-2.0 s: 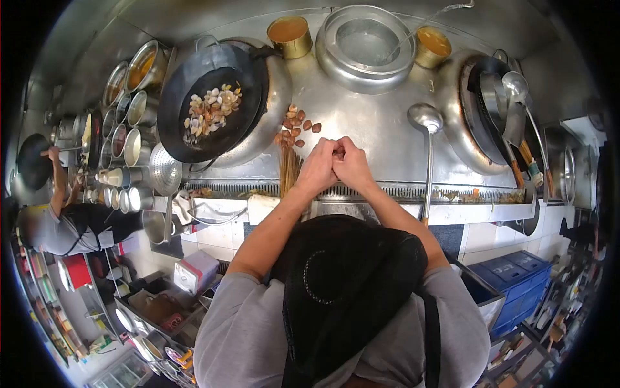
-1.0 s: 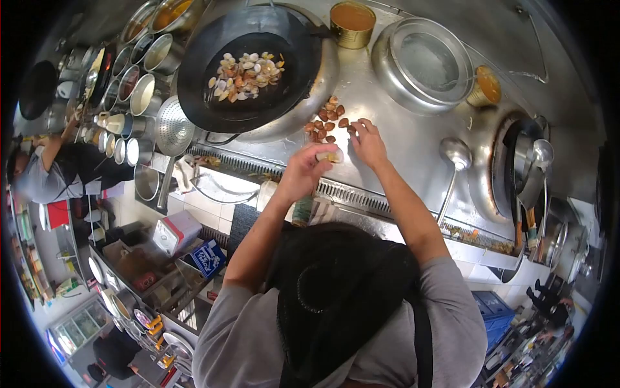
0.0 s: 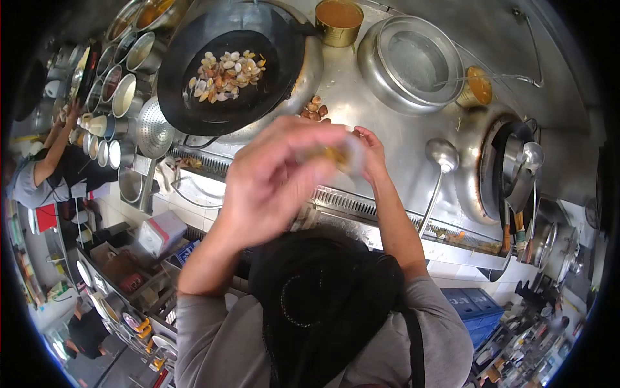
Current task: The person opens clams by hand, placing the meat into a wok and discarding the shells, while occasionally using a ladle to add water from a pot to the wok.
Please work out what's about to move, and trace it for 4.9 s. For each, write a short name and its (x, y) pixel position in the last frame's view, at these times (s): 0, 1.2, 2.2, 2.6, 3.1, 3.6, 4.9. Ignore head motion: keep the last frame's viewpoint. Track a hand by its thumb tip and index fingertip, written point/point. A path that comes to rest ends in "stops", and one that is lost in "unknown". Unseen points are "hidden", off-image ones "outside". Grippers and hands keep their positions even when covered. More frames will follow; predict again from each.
small brown clam: hidden (345, 156) (343, 167) (345, 170) hidden hidden hidden
small brown clam: (326, 121) (326, 121) (326, 121) (326, 121) (325, 123) (327, 149) (318, 159)
left hand: (328, 165)/(336, 129) (341, 163)/(348, 150) (341, 168)/(342, 156) (338, 165)/(340, 158) (273, 165)/(277, 157) (280, 170)/(281, 152) (319, 168)/(324, 149)
right hand: (352, 134)/(355, 124) (351, 161)/(345, 141) (350, 176)/(347, 161) (353, 174)/(348, 161) (325, 140)/(323, 130) (330, 148)/(325, 144) (327, 166)/(325, 157)

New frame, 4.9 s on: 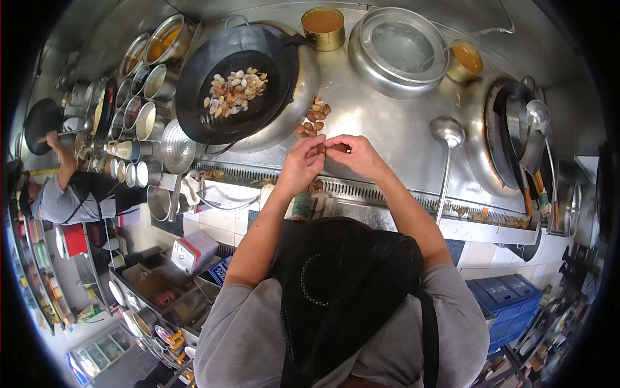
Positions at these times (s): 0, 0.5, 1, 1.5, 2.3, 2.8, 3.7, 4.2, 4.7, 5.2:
small brown clam: (323, 147) (331, 151) (339, 151) (336, 159) (359, 163) (363, 164) (361, 161) (356, 161) (350, 157) (351, 155)
left hand: (323, 153)/(325, 136) (329, 154)/(331, 139) (335, 155)/(338, 136) (329, 156)/(339, 150) (354, 169)/(354, 152) (356, 171)/(358, 153) (354, 168)/(359, 149) (351, 168)/(354, 149) (350, 165)/(349, 145) (351, 163)/(350, 143)
right hand: (329, 150)/(327, 144) (338, 155)/(335, 146) (346, 156)/(342, 145) (357, 143)/(351, 137) (363, 158)/(355, 147) (365, 162)/(356, 148) (364, 160)/(356, 145) (361, 160)/(352, 146) (357, 160)/(353, 141) (356, 157)/(353, 141)

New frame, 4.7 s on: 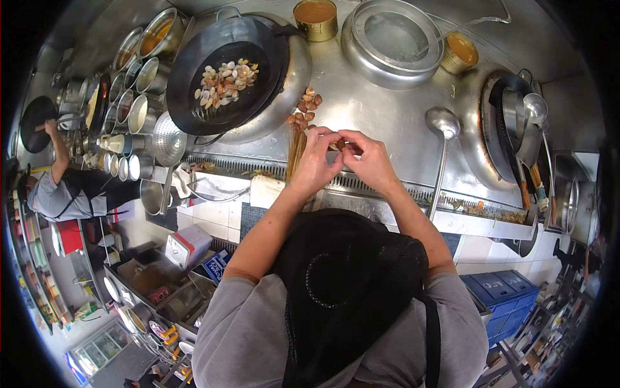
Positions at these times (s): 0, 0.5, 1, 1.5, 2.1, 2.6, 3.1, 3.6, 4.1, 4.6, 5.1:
long steel ladle with wooden handle: (444, 153) (444, 153) (444, 153) (444, 153) (444, 153) (447, 146) (436, 64) (423, 65) (419, 159) (419, 152) (419, 152)
small brown clam: (338, 144) (339, 142) (344, 144) (341, 147) (346, 155) hidden hidden hidden hidden hidden hidden
left hand: (340, 153)/(339, 132) (341, 152)/(339, 130) (338, 149)/(340, 130) (336, 157)/(339, 135) (337, 160)/(364, 144) (512, 325)/(525, 254) (333, 125)/(367, 102) (262, 141)/(260, 141) (319, 107)/(317, 99) (360, 121)/(362, 120) (350, 125)/(354, 117)
right hand: (347, 148)/(342, 129) (346, 145)/(342, 129) (349, 145)/(347, 130) (355, 138)/(347, 131) (401, 124)/(400, 115) (435, 171)/(444, 167) (432, 79)/(434, 80) (422, 84)/(426, 72) (414, 186)/(425, 173) (366, 131)/(363, 116) (360, 128)/(357, 125)

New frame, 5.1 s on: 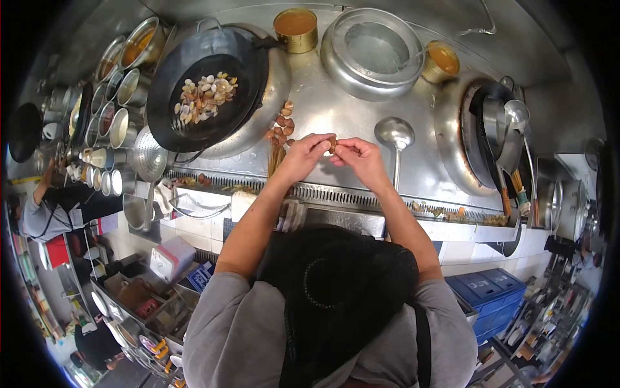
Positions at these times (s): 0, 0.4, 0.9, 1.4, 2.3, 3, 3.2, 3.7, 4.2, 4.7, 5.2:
long steel ladle with wooden handle: (397, 164) (397, 164) (397, 164) (397, 164) (397, 163) (417, 124) (413, 87) (408, 133) (390, 165) stops
small brown clam: (331, 144) (335, 147) (334, 154) (337, 157) (371, 304) (229, 171) hidden hidden hidden hidden hidden
left hand: (327, 142)/(332, 133) (330, 145)/(336, 136) (334, 157)/(337, 142) (332, 163)/(340, 146) (386, 346)/(408, 317) (232, 187)/(232, 166) (238, 177)/(234, 164) (293, 142)/(292, 137) (333, 149)/(337, 142) (335, 156)/(337, 146) (335, 160)/(338, 150)
right hand: (338, 146)/(335, 142) (341, 148)/(338, 146) (340, 158)/(340, 152) (345, 157)/(347, 151) (399, 175)/(406, 166) (410, 143)/(414, 140) (409, 106)/(416, 97) (401, 155)/(412, 144) (364, 163)/(364, 151) (343, 156)/(339, 149) (342, 163)/(341, 155)

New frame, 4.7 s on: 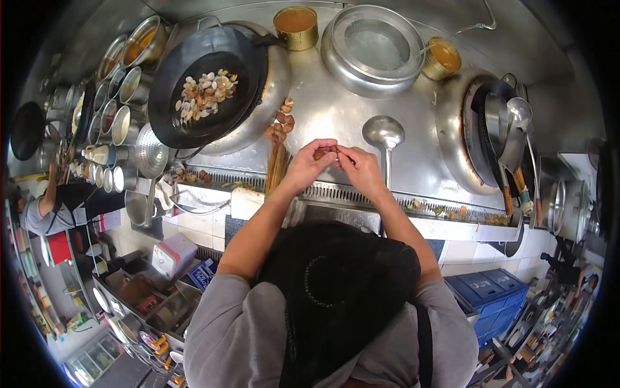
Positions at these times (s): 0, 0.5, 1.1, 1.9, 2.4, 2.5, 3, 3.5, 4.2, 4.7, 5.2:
long steel ladle with wooden handle: (388, 162) (388, 162) (388, 162) (388, 162) (386, 163) (388, 163) (412, 80) (398, 87) (393, 124) (405, 113) (398, 84)
small brown clam: (334, 150) (333, 154) (330, 153) (325, 150) (386, 304) (391, 302) (323, 107) (311, 103) (350, 113) (349, 120) (342, 120)
left hand: (333, 152)/(336, 142) (334, 156)/(336, 146) (331, 156)/(328, 145) (316, 156)/(337, 136) (421, 340)/(455, 315) (423, 347)/(464, 321) (320, 118)/(328, 87) (310, 117)/(316, 98) (354, 118)/(356, 111) (348, 132)/(353, 121) (338, 129)/(347, 118)
right hand: (341, 152)/(337, 145) (341, 159)/(339, 151) (331, 163)/(336, 154) (368, 149)/(372, 139) (389, 174)/(386, 176) (387, 175)/(389, 176) (408, 93)/(411, 96) (402, 83)/(391, 86) (389, 144)/(383, 146) (402, 129)/(394, 132) (396, 91)/(389, 95)

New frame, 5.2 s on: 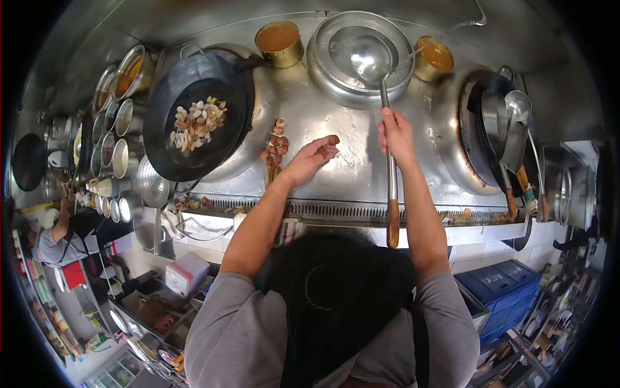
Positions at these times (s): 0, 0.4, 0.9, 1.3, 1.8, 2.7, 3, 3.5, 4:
long steel ladle with wooden handle: (385, 100) (389, 98) (390, 118) (403, 158) (392, 187) stops
small brown clam: (332, 141) (334, 136) (343, 120) hidden hidden hidden hidden hidden hidden
small brown clam: hidden hidden hidden hidden hidden (323, 147) (324, 154) (323, 164) (328, 169)
left hand: (329, 151)/(338, 139) (331, 139)/(337, 134) (342, 117)/(345, 111) (249, 103)/(247, 100) (290, 148)/(293, 137) (324, 153)/(324, 139) (324, 159)/(324, 143) (322, 167)/(324, 151) (325, 171)/(328, 157)
right hand: (385, 106)/(378, 110) (385, 78)/(387, 91) (398, 126)/(384, 131) (399, 181)/(406, 171) (386, 202)/(395, 195) (330, 152)/(327, 145) (330, 158)/(328, 150) (328, 168)/(326, 160) (333, 173)/(330, 166)

